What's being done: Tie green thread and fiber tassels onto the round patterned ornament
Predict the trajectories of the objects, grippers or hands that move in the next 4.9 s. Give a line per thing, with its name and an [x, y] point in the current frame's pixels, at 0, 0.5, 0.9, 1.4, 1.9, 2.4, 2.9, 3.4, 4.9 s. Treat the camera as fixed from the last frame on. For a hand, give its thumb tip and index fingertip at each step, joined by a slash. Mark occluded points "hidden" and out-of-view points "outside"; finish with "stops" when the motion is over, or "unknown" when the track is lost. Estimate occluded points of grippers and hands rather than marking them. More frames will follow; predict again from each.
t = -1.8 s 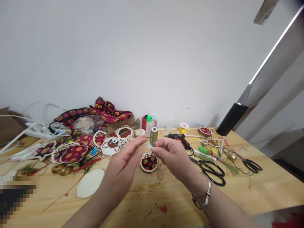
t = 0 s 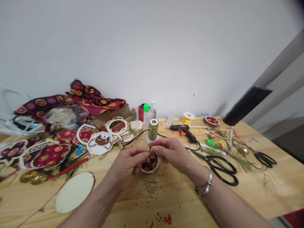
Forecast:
green thread strand: [150, 154] [150, 148] [150, 147] [143, 158] [148, 150] [150, 153] [145, 148] [150, 155] [154, 155]
left hand: [150, 152]/[151, 153] [148, 148]/[147, 148] [148, 148]/[147, 148] [144, 146]/[141, 150] [149, 148]/[148, 151] [149, 151]/[150, 152] [147, 147]/[145, 149] [154, 153]/[154, 156] [156, 155]/[158, 157]
right hand: [152, 149]/[148, 148] [156, 148]/[156, 154] [157, 145]/[157, 151] [148, 170]/[149, 179] [156, 145]/[155, 144] [149, 160]/[148, 144] [167, 152]/[158, 148] [150, 156]/[149, 150] [154, 151]/[155, 155]

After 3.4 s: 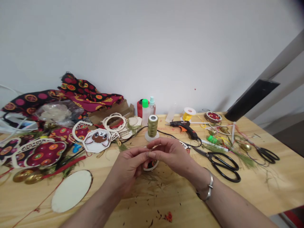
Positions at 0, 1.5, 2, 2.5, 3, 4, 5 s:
green thread strand: [149, 153] [153, 153] [151, 150] [152, 153] [153, 151] [161, 159] [168, 162]
left hand: [153, 151]/[153, 154] [155, 153]/[157, 155] [151, 150]/[153, 153] [152, 152]/[153, 154] [152, 152]/[153, 149] [161, 170]/[166, 176] unknown
right hand: [149, 154]/[148, 149] [153, 149]/[154, 153] [152, 149]/[151, 154] [152, 151]/[153, 153] [155, 148]/[156, 152] [158, 140]/[160, 145] [181, 123]/[183, 129]

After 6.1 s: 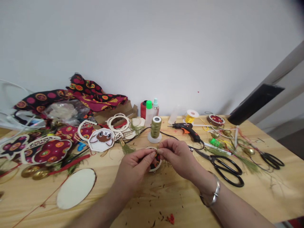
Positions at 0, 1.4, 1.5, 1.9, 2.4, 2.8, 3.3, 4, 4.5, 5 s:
green thread strand: [157, 155] [158, 158] [158, 158] [157, 153] [150, 154] [141, 161] [154, 152] [156, 154] [158, 154] [158, 153]
left hand: [157, 154]/[159, 156] [159, 159]/[159, 161] [158, 159]/[158, 161] [156, 154]/[156, 156] [149, 145]/[147, 145] [146, 144]/[143, 148] [155, 150]/[155, 153] [156, 155]/[159, 155] [158, 154]/[160, 156] [158, 154]/[160, 158]
right hand: [158, 151]/[159, 155] [157, 155]/[160, 157] [157, 155]/[161, 157] [160, 151]/[154, 150] [158, 159]/[160, 168] [145, 192]/[147, 195] [154, 150]/[152, 147] [155, 151]/[156, 153] [158, 150]/[160, 152] [158, 149]/[158, 151]

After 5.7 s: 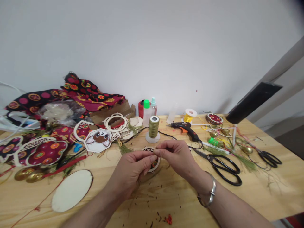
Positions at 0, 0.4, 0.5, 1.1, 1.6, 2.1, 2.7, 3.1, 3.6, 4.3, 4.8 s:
green thread strand: [155, 155] [155, 155] [154, 155] [153, 155] [153, 151] [160, 150] [165, 162] [162, 170] [157, 164] [155, 160] [154, 158]
left hand: [157, 156]/[159, 157] [155, 155]/[158, 157] [154, 155]/[157, 157] [153, 154]/[155, 159] [154, 153]/[154, 148] [157, 160]/[159, 161] [160, 173]/[167, 176] [138, 145]/[143, 144] [146, 148]/[155, 143] [154, 154]/[156, 156] [155, 156]/[156, 159]
right hand: [154, 152]/[155, 155] [154, 151]/[155, 156] [154, 149]/[155, 156] [153, 153]/[154, 155] [159, 148]/[159, 152] [165, 139]/[165, 144] [164, 138]/[167, 146] [160, 144]/[164, 149] [155, 153]/[159, 157] [154, 152]/[158, 155] [152, 153]/[159, 157]

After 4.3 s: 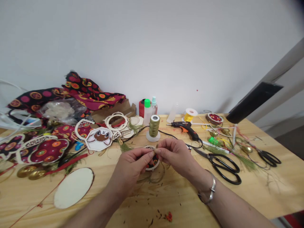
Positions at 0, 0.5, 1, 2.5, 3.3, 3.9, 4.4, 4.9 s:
green thread strand: [156, 158] [155, 157] [154, 157] [142, 172] [152, 154] stops
left hand: [155, 153]/[157, 155] [156, 155]/[157, 157] [155, 155]/[156, 158] [147, 146]/[144, 151] [154, 152]/[156, 155] [155, 152]/[158, 156] [157, 153]/[159, 154] [157, 153]/[159, 154]
right hand: [155, 150]/[158, 154] [153, 151]/[159, 155] [152, 152]/[158, 155] [149, 182]/[151, 182] [153, 149]/[153, 153] [156, 149]/[156, 153] [155, 149]/[157, 155] [155, 150]/[157, 157]

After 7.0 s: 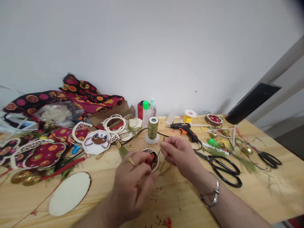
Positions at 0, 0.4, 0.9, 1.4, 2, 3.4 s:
green thread strand: [159, 156] [154, 158] [153, 160] [153, 158] [153, 159] [147, 152]
left hand: [153, 175]/[156, 175] [147, 151]/[153, 143] [148, 151]/[155, 146] [154, 156]/[156, 160] [156, 159]/[156, 163] [146, 148]/[146, 150]
right hand: [160, 142]/[164, 148] [154, 153]/[159, 158] [153, 155]/[158, 162] [154, 154]/[158, 159] [151, 156]/[157, 160] [154, 159]/[153, 166]

